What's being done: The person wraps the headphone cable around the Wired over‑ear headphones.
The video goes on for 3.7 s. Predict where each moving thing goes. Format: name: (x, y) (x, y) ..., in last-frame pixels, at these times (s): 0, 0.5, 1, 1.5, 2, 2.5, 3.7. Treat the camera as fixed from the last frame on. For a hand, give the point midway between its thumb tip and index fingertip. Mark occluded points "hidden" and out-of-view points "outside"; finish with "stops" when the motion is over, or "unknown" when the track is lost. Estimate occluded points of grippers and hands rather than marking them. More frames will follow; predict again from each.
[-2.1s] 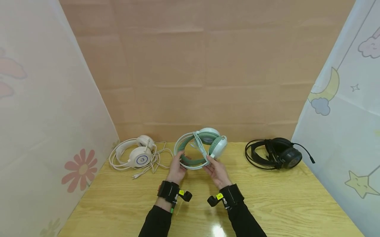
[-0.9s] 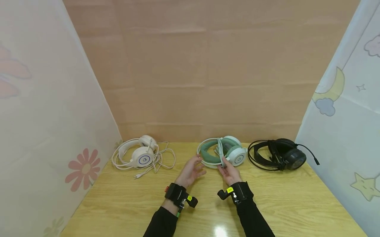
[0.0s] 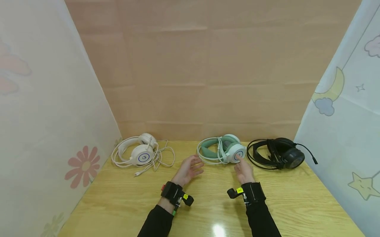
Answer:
white over-ear headphones with cable: (137, 150) (137, 150) (137, 150) (137, 150) (137, 154) (150, 144) (199, 148)
left hand: (200, 158) (187, 159) (145, 152) (137, 158) (145, 161) (162, 154) (184, 149)
right hand: (243, 156) (230, 154) (216, 165) (215, 167) (212, 169) (206, 168) (220, 149)

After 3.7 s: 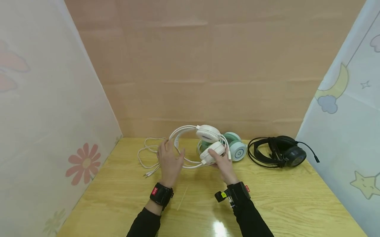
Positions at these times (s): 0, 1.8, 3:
white over-ear headphones with cable: (199, 146) (199, 147) (174, 141)
left hand: (184, 147) (178, 160) (154, 148)

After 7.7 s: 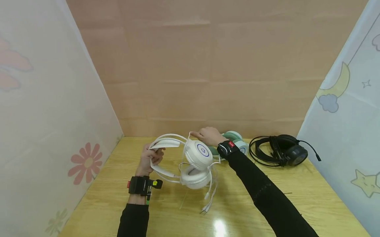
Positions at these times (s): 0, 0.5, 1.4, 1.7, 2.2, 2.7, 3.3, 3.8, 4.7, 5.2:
white over-ear headphones with cable: hidden (175, 147) (166, 137) (163, 135) (162, 135) (163, 137) (166, 139) (165, 140) (165, 140) (168, 142)

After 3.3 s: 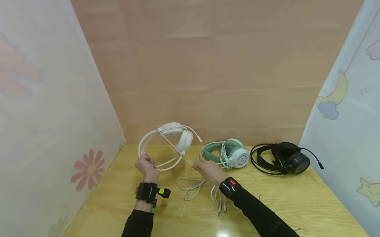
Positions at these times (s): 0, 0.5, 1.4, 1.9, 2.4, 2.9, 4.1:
white over-ear headphones with cable: (167, 145) (166, 146) (165, 146) (168, 148) (173, 151) (175, 154) hidden
left hand: (149, 160) (149, 160) (150, 157) (157, 148) (165, 150) (165, 154) unknown
right hand: (197, 170) (197, 168) (194, 161) (201, 146) (203, 142) (196, 140) unknown

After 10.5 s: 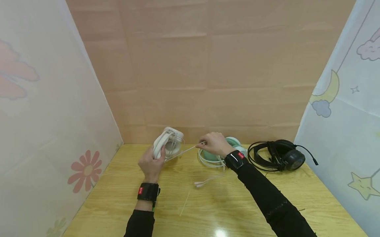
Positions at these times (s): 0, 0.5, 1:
white over-ear headphones with cable: (168, 144) (176, 146) hidden
left hand: (162, 149) (170, 153) unknown
right hand: (200, 147) (200, 136) unknown

